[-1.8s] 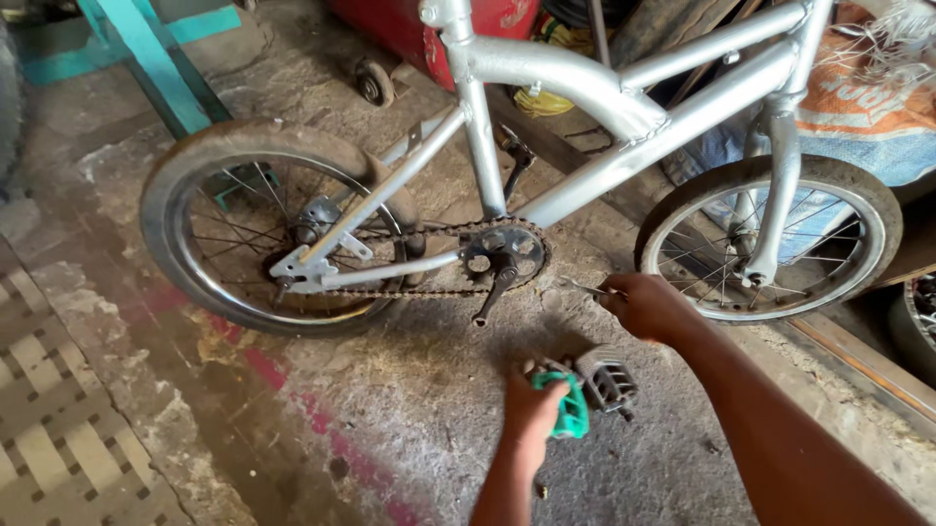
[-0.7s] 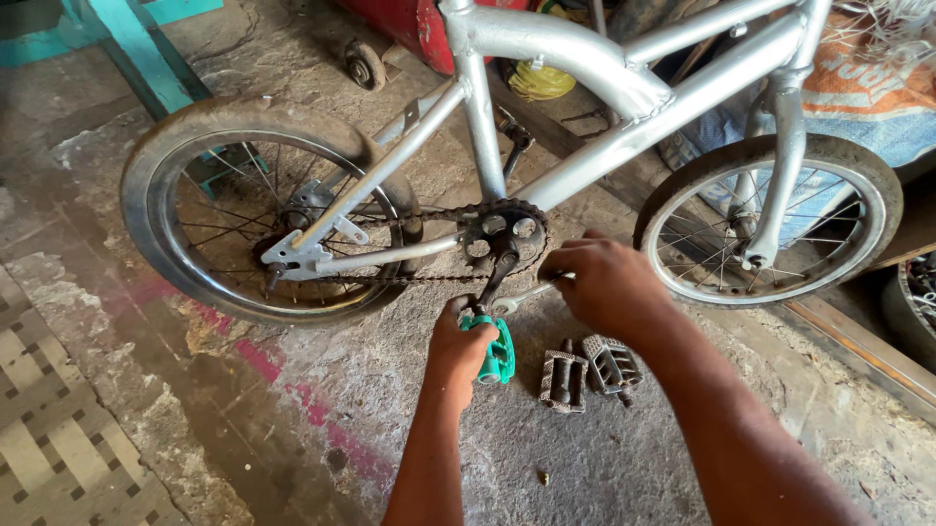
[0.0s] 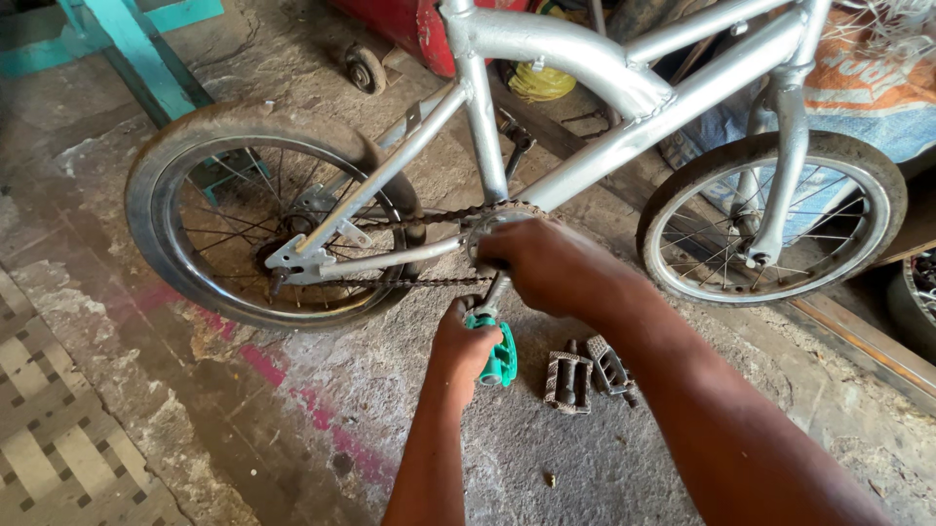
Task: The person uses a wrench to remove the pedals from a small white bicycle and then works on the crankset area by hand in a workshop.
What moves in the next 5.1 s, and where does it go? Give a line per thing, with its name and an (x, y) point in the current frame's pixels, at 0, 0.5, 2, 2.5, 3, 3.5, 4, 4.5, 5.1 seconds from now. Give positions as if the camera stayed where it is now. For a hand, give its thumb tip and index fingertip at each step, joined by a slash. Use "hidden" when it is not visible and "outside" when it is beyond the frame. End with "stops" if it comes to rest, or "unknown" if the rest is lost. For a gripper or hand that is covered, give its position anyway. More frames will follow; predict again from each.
green plastic pedal: (494, 352) (493, 353) (480, 350) (480, 345) stops
steel wrench: (496, 286) (459, 290) (545, 322) (553, 326) (551, 331) (559, 325) (557, 326) (551, 329) (543, 323)
left hand: (496, 332)/(486, 301) (497, 333)/(490, 311) (467, 312)/(479, 329) (477, 309)/(476, 324) (481, 305)/(477, 317) (466, 304)/(465, 315) (471, 301)/(469, 313) stops
right hand: (503, 263)/(485, 268) (430, 267)/(412, 255) (512, 344)/(522, 350) (516, 345)/(517, 351) (513, 343)/(514, 347) (515, 338)/(523, 345) (515, 338)/(523, 344) (511, 342)/(516, 347) (509, 344)/(508, 350)

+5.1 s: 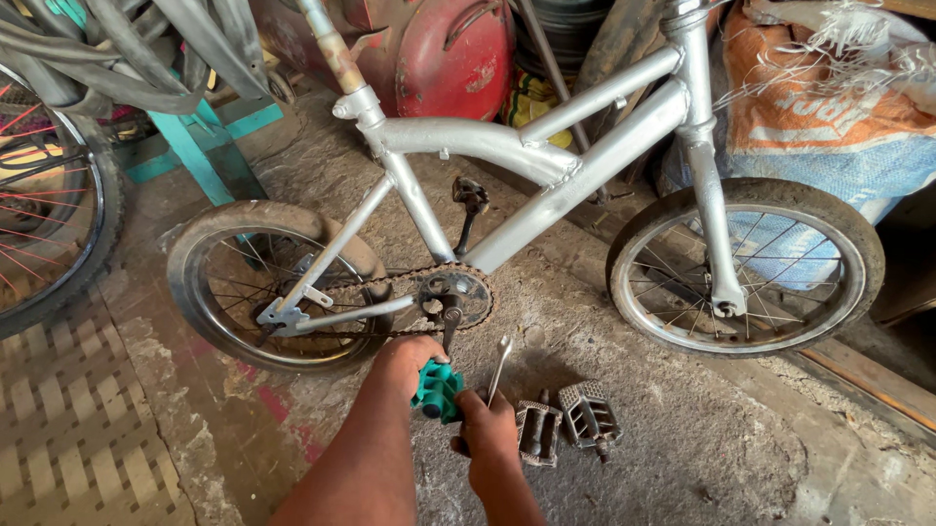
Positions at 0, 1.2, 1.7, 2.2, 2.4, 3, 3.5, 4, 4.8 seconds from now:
green plastic pedal: (437, 392) (438, 389) (434, 386) (441, 390) (450, 396) (444, 391) (451, 383) (458, 385) (458, 386)
steel wrench: (496, 376) (494, 378) (491, 385) (491, 382) (504, 382) (539, 340) (511, 350) (504, 381) (503, 373)
left hand: (442, 349)/(440, 360) (440, 351)/(436, 363) (441, 392)/(416, 355) (444, 398)/(432, 357) (449, 385)/(452, 367) (452, 387)/(422, 356) (461, 381)/(433, 346) (468, 383)/(443, 351) (468, 385)/(442, 353)
right hand: (460, 396)/(464, 401) (432, 388)/(461, 399) (440, 394)/(474, 402) (449, 396)/(457, 402) (482, 390)/(482, 412) (529, 347)/(525, 338) (529, 355)/(524, 346) (496, 378)/(491, 370) (508, 380)/(504, 372)

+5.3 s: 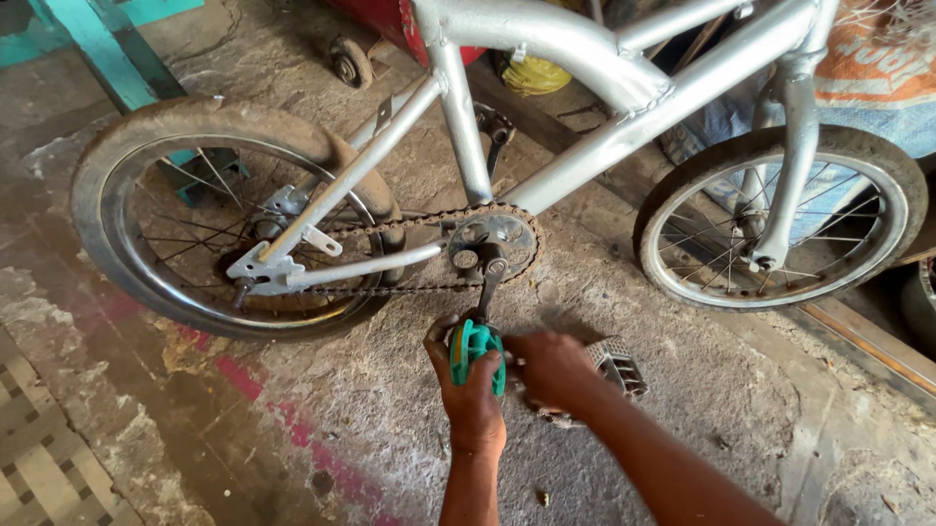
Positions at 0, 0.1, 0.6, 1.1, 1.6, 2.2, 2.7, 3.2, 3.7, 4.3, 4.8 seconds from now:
green plastic pedal: (477, 357) (473, 356) (472, 362) (477, 364) (473, 379) (478, 363) (509, 366) (597, 292) (605, 279) (608, 281) (616, 281)
steel wrench: (515, 361) (533, 348) (502, 300) hidden hidden hidden (629, 335) (654, 222) (616, 210) (607, 219) (600, 225)
left hand: (494, 358)/(454, 319) (491, 358)/(449, 321) (492, 361)/(453, 327) (497, 355)/(447, 321) (483, 352)/(445, 330) (494, 361)/(454, 329) (518, 352)/(515, 338) (626, 301)/(607, 289) (598, 295)/(599, 297) (600, 291)/(609, 300) (601, 289)/(603, 304)
right hand: (515, 376)/(503, 353) (538, 368)/(527, 340) (531, 278)/(516, 280) (449, 317)/(464, 299) (403, 317)/(417, 314) (519, 372)/(507, 342) (633, 344)/(622, 339) (695, 219)/(680, 211) (656, 183)/(623, 193) (566, 195)/(545, 194) (626, 191)/(619, 198)

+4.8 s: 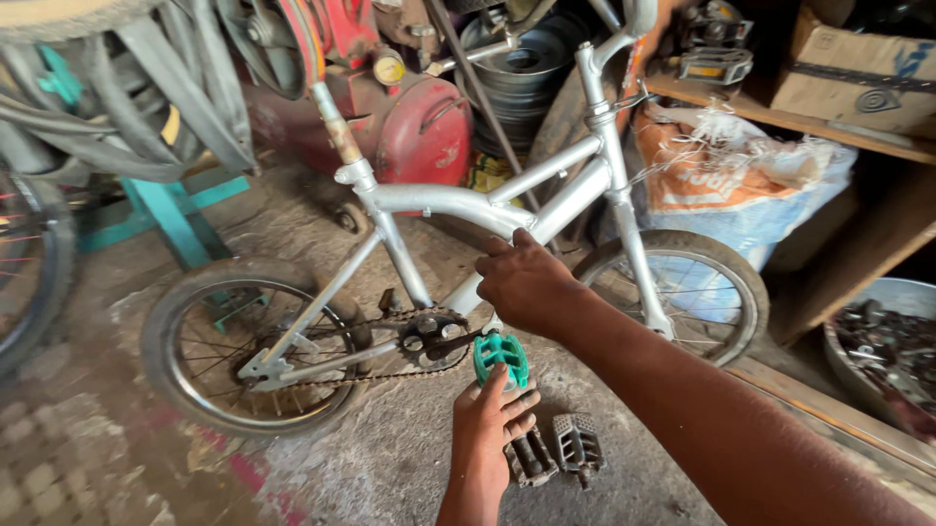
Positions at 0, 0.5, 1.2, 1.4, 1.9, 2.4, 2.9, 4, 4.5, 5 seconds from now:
green plastic pedal: (500, 361) (479, 375) stops
steel wrench: (493, 321) (489, 311) (492, 317) (507, 329) (452, 386) (460, 357) (471, 322) (551, 357) (526, 329) (478, 319)
left hand: (501, 367)/(515, 377) (442, 328)/(444, 323) (446, 347)/(455, 340) (445, 349)/(449, 346) (450, 353)/(461, 346) (427, 291)/(443, 317) (428, 309)/(423, 301) (429, 341)/(406, 335) stops
right hand: (505, 297)/(505, 301) (508, 292)/(501, 303) (490, 295)/(479, 296) (524, 320)/(524, 319) (431, 408)/(450, 393) (420, 329)/(430, 280) (474, 284)/(481, 275) (580, 354)/(576, 355) (566, 289)/(568, 289) (487, 280)/(495, 272)

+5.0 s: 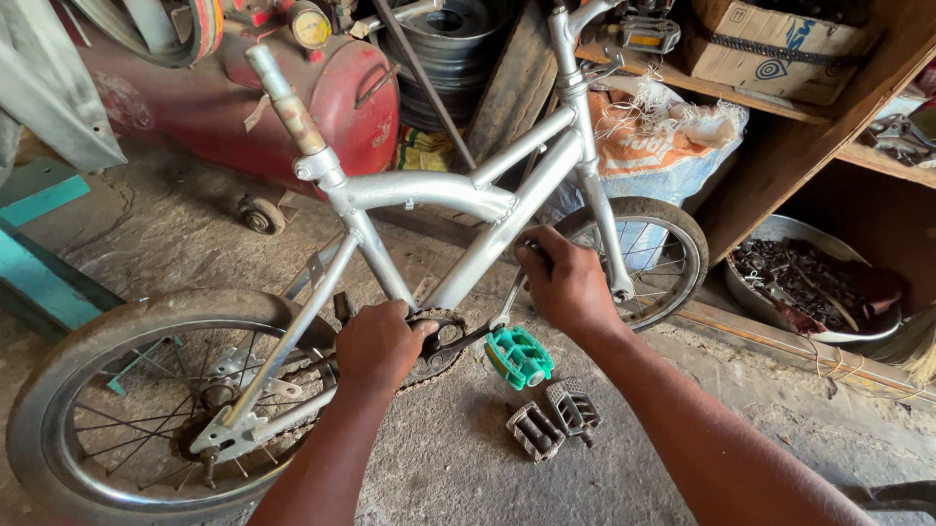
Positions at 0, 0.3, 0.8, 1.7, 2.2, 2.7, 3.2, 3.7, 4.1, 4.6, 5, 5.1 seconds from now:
steel wrench: (512, 295) (517, 298) hidden hidden (476, 363) (477, 340) (520, 302) (537, 329) (543, 319) (523, 294) (545, 325) (529, 331)
left hand: (433, 327)/(402, 323) (431, 328)/(401, 325) (428, 328)/(399, 324) (429, 327)/(398, 320) (431, 326)/(400, 318) (438, 327)/(402, 324) (432, 329)/(405, 328) (440, 323)/(410, 315) (438, 331)/(408, 327) (464, 330)/(448, 327) (491, 318)/(511, 363) (489, 319)/(514, 366)
right hand: (519, 251)/(521, 241) (536, 248)/(530, 250) (514, 399)/(513, 400) (523, 387)/(544, 336) (456, 394)/(451, 381) (408, 388)/(424, 348) (544, 256)/(537, 274) (559, 318)/(553, 330) (574, 293)/(565, 302) (530, 253)/(535, 255) (552, 313)/(555, 320) (542, 332)/(544, 333)

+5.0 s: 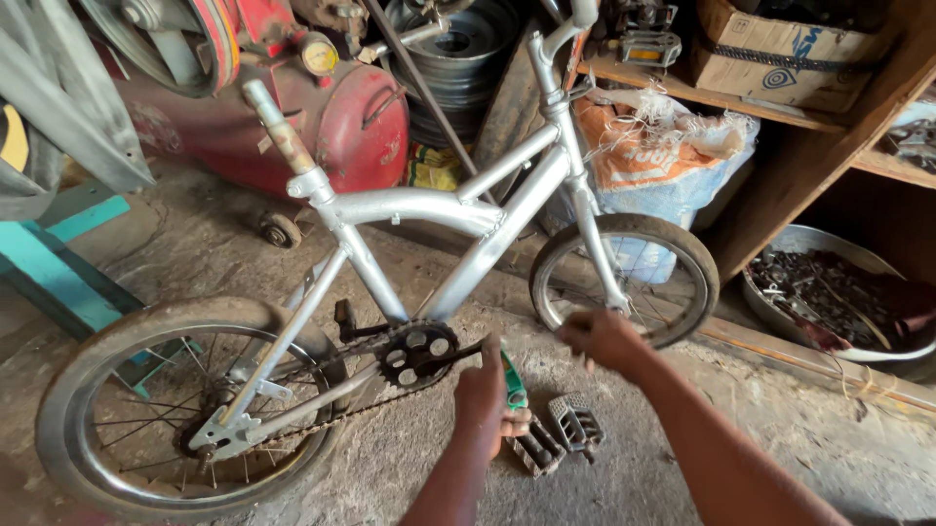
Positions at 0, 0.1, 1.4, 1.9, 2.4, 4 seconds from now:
small silver-white bicycle: (490, 248) (490, 248) (490, 248) (490, 248) (532, 244) (705, 153)
left hand: (490, 336)/(510, 382) (488, 337)/(514, 384) (490, 114)/(453, 103) (408, 50)/(373, 16) outside unknown
right hand: (554, 331)/(560, 338) (545, 350)/(548, 350) unknown

